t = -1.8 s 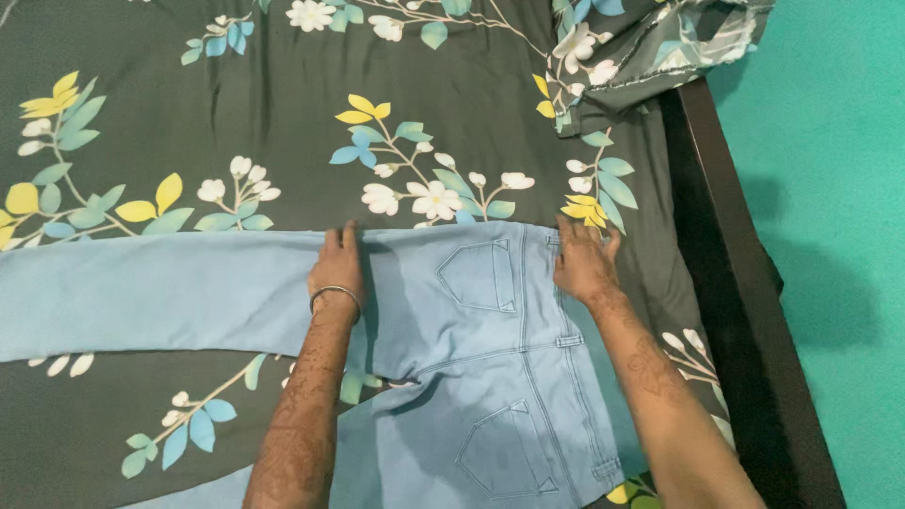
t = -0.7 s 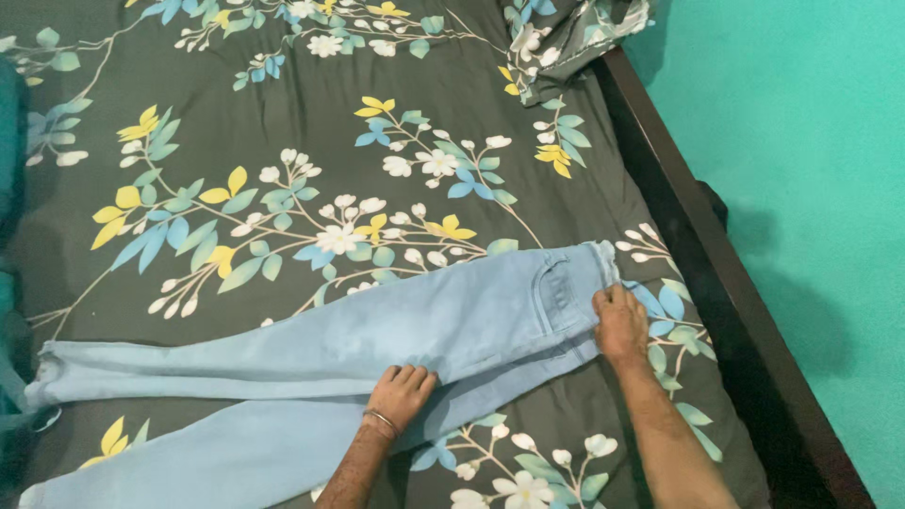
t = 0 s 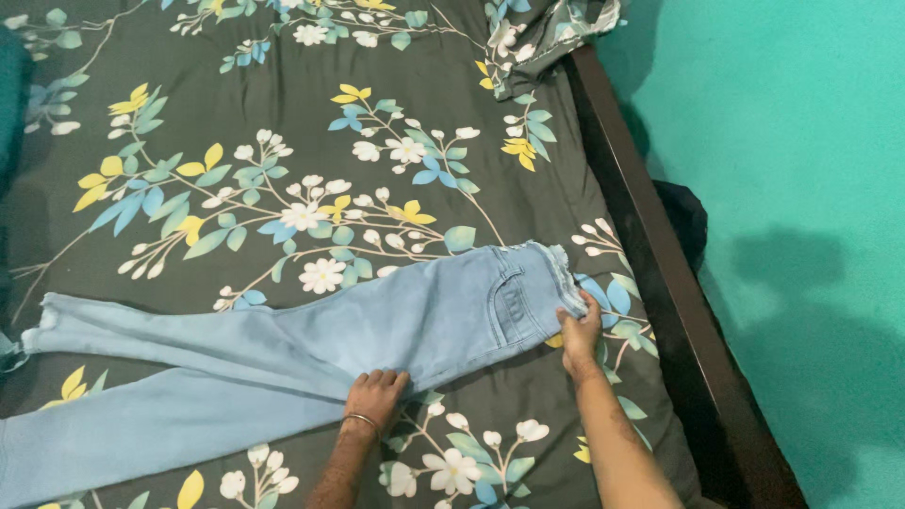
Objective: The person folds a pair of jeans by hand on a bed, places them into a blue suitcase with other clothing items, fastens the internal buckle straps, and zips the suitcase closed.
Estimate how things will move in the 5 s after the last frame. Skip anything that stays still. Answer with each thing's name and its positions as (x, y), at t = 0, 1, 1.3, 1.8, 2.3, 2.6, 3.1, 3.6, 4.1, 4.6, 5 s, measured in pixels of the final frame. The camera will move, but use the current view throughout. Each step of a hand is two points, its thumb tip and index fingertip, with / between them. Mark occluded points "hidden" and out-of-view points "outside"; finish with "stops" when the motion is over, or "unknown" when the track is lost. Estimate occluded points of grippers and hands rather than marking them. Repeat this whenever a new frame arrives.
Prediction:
left hand: (393, 393)/(402, 377) (435, 339)/(423, 341) (498, 270)/(499, 259) (520, 246)/(515, 248) (526, 251)/(517, 255) (519, 252)/(505, 252) (520, 258)/(500, 254) (483, 283)/(466, 259) (467, 318)/(446, 280) (395, 324)/(388, 308) (398, 305)/(393, 325)
right hand: (557, 310)/(578, 291) (544, 274)/(543, 285) (538, 289)/(530, 286) (535, 287)/(523, 279) (545, 251)/(520, 269) (519, 276)/(514, 276) (524, 285)/(533, 286) (549, 275)/(563, 270) (489, 289)/(491, 255) stops

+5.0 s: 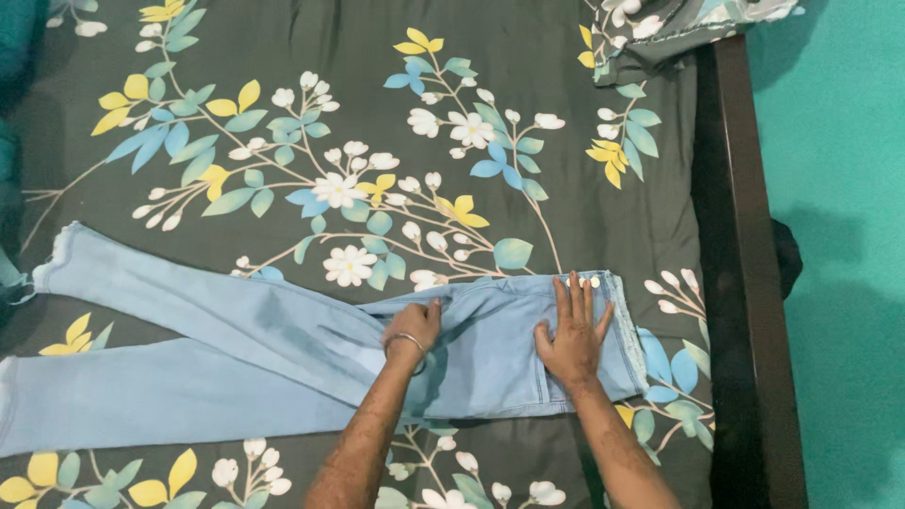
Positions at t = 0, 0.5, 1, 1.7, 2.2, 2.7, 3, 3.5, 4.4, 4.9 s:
light blue jeans: (361, 361) (358, 352) (351, 346) (356, 349) (362, 355) (358, 356) (359, 356) (348, 372) (343, 370) (344, 361)
left hand: (439, 304)/(429, 320) (436, 253)/(427, 255) (446, 259)/(448, 229) (421, 269)/(418, 247) (488, 364)/(462, 299) (426, 421)/(436, 378) (381, 421)/(399, 401) (351, 342)/(357, 315) (356, 361)/(345, 323) (362, 294)/(377, 288)
right hand: (541, 323)/(560, 278) (516, 313)/(532, 271) (522, 308)/(521, 270) (496, 329)/(525, 265) (498, 324)/(533, 278) (495, 355)/(500, 315) (483, 369)/(504, 318) (430, 370)/(438, 328) (385, 369)/(402, 317) (380, 371)/(409, 303)

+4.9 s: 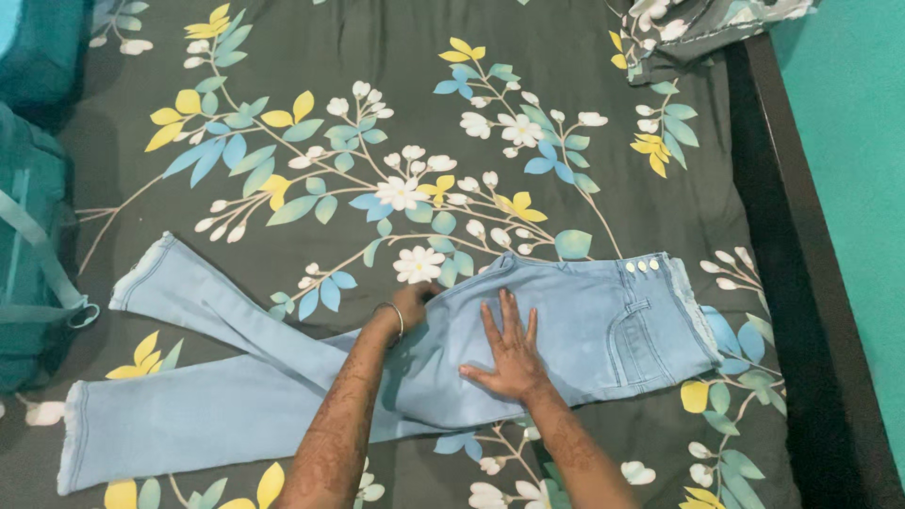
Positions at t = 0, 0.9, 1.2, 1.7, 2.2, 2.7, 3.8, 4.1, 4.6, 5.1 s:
left hand: (422, 302)/(435, 294) (484, 272)/(468, 257) (448, 252)/(433, 259) (442, 276)/(444, 269) (445, 301)/(427, 292) (405, 342)/(392, 334) (381, 381)/(381, 361) (388, 372)/(391, 357) (285, 423)/(302, 406) (359, 364)/(340, 350)
right hand: (459, 373)/(484, 303) (456, 364)/(469, 311) (457, 367)/(469, 310) (462, 359)/(467, 312) (500, 268)/(507, 249) (480, 339)/(484, 299) (452, 368)/(469, 322) (432, 379)/(441, 332) (424, 383)/(442, 328) (404, 395)/(419, 338)

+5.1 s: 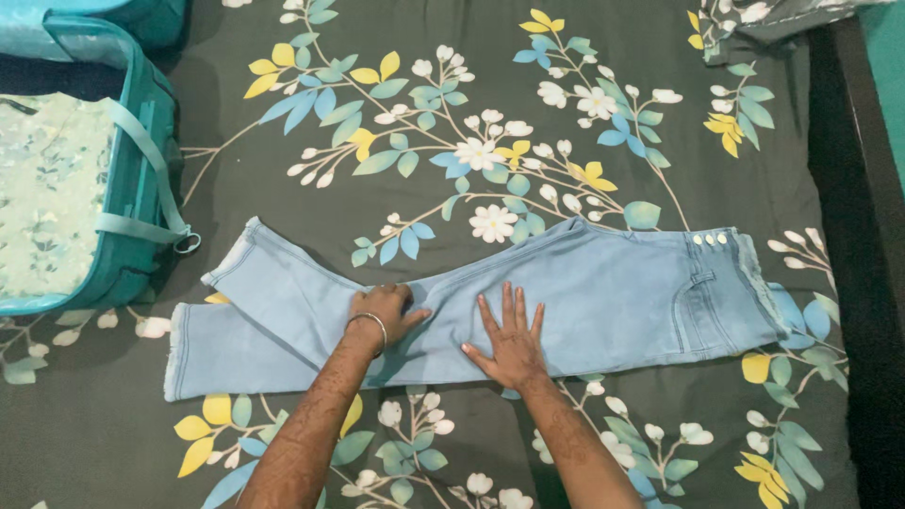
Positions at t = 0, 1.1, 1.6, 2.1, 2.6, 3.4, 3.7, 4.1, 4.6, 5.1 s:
light blue jeans: (474, 320) (475, 319) (486, 318) (484, 317) (489, 317) (494, 313) (477, 311) (474, 309) (472, 309) (482, 307)
left hand: (426, 314)/(406, 301) (354, 303)/(352, 287) (409, 354)/(404, 307) (395, 349)/(368, 293) (303, 303)/(282, 300) (208, 345)/(181, 332) (201, 320)/(188, 304) (189, 330)/(196, 313) (210, 326)/(197, 304) (284, 322)/(251, 289)
right hand: (466, 349)/(483, 295) (450, 360)/(445, 299) (436, 357)/(450, 296) (411, 350)/(405, 304) (391, 344)/(393, 296) (359, 360)/(340, 323) (335, 361)/(310, 323) (317, 362)/(309, 308) (302, 373)/(281, 321) (334, 345)/(337, 294)

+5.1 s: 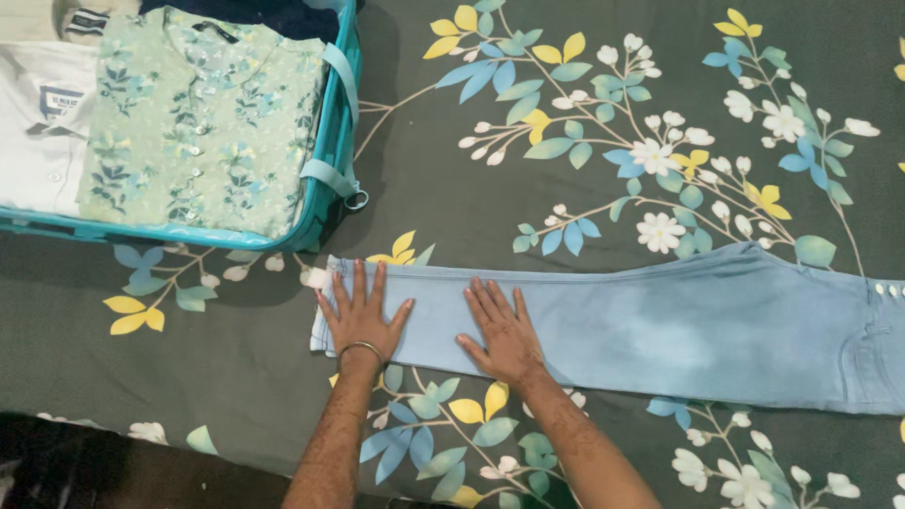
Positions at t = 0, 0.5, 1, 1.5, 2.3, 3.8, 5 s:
light blue jeans: (625, 332) (626, 332) (634, 337) (664, 340) (707, 345) (749, 352) (780, 343)
left hand: (409, 305)/(381, 266) (410, 306)/(378, 266) (387, 299)/(327, 287) (484, 328)/(475, 292) (496, 349)/(493, 293) (582, 333)/(567, 289) (675, 361)/(674, 308)
right hand: (459, 339)/(469, 288) (591, 323)/(642, 300) (483, 328)/(528, 289) (557, 287)/(501, 291) (541, 334)/(579, 308) (560, 329)/(559, 306) (728, 346)/(716, 335)

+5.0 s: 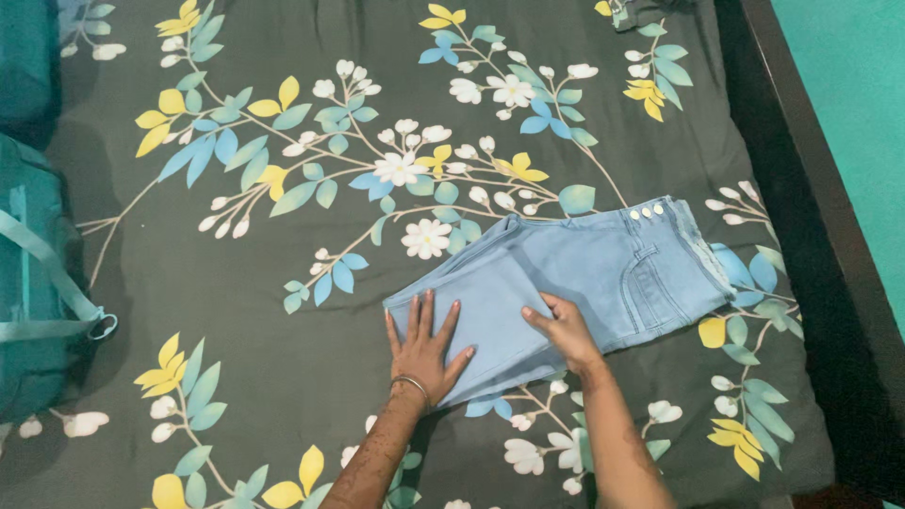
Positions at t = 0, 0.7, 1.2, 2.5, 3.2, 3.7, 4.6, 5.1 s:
light blue jeans: (559, 297) (556, 286) (561, 284) (564, 287) (573, 287) (639, 268) (645, 249) (647, 248)
left hand: (473, 351)/(457, 302) (509, 230)/(485, 219) (509, 219)/(492, 210) (482, 349)/(466, 304) (447, 319)/(427, 290) (660, 236)/(600, 173) (683, 275)/(658, 226) (687, 307)/(676, 254)
right hand: (524, 314)/(520, 303) (562, 288)/(551, 290) (539, 310)/(554, 306) (500, 307)/(521, 262) (530, 294)/(531, 261) (647, 248)/(596, 240) (717, 256)/(701, 257) (707, 248)/(723, 209)

